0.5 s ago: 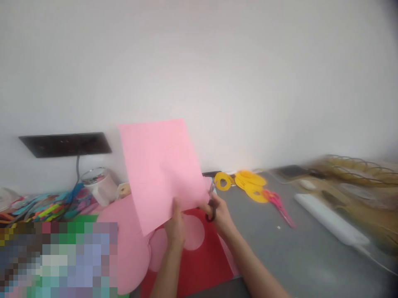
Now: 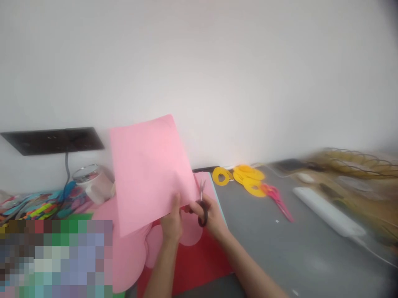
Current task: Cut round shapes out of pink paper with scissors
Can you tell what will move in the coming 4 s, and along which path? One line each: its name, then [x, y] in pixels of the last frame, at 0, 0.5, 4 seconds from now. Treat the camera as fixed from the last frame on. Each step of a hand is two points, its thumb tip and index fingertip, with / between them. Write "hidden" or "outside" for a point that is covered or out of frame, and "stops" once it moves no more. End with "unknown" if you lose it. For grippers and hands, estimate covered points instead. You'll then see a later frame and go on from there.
pink paper sheet: hidden [157, 169] [172, 192]
black-handled scissors: [202, 203] [211, 197] [199, 205]
right hand: [187, 205]/[190, 206] [198, 196]/[202, 195] [187, 205]/[195, 206]

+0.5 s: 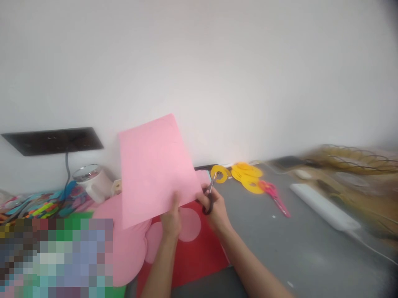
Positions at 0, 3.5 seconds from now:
pink paper sheet: [155, 168] [170, 191]
black-handled scissors: [209, 195] [197, 202]
left hand: [176, 191]/[172, 185] [183, 196]/[185, 201]
right hand: [196, 193]/[200, 193] [185, 202]/[193, 204]

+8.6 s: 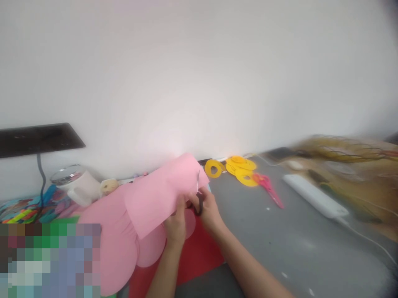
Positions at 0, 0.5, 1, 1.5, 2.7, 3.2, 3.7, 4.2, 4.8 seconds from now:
right hand: [187, 193]/[195, 199] [181, 198]/[194, 204] [182, 197]/[195, 200] [182, 197]/[191, 200] [181, 197]/[192, 199] [181, 197]/[191, 202] [181, 200]/[195, 208] [181, 198]/[185, 207] [178, 201]/[187, 212]

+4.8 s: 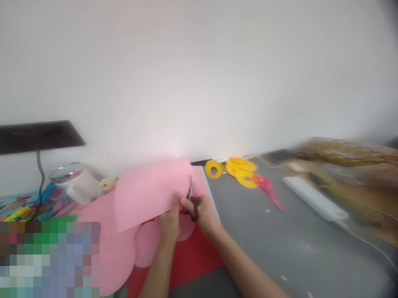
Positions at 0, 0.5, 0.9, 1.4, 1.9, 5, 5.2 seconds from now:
right hand: [177, 201]/[186, 212] [177, 204]/[182, 202] [178, 204]/[186, 204] [179, 202]/[187, 201] [179, 201]/[187, 205] [179, 202]/[188, 197] [178, 203]/[187, 196]

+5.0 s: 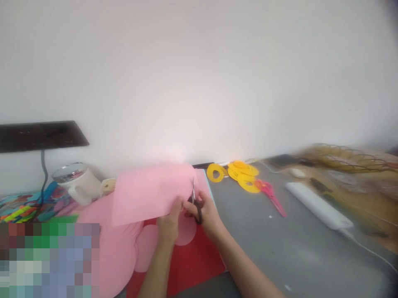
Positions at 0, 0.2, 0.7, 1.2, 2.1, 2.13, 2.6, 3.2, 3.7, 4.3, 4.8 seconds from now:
left hand: [179, 198]/[178, 201] [179, 198]/[178, 202] [180, 198]/[177, 195] [181, 198]/[178, 195] [179, 198]/[176, 196] [179, 198]/[175, 195] [175, 195]/[169, 187] [178, 197]/[172, 188] [178, 197]/[171, 188] [178, 197]/[173, 190] [175, 195]/[170, 188]

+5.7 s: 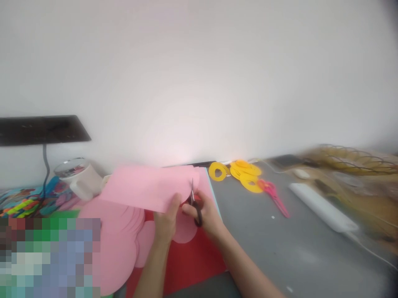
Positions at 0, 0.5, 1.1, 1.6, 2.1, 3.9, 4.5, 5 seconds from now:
right hand: [180, 207]/[186, 197] [180, 207]/[185, 199] [177, 208]/[185, 203] [178, 208]/[185, 199] [179, 208]/[186, 198] [175, 212]/[183, 201] stops

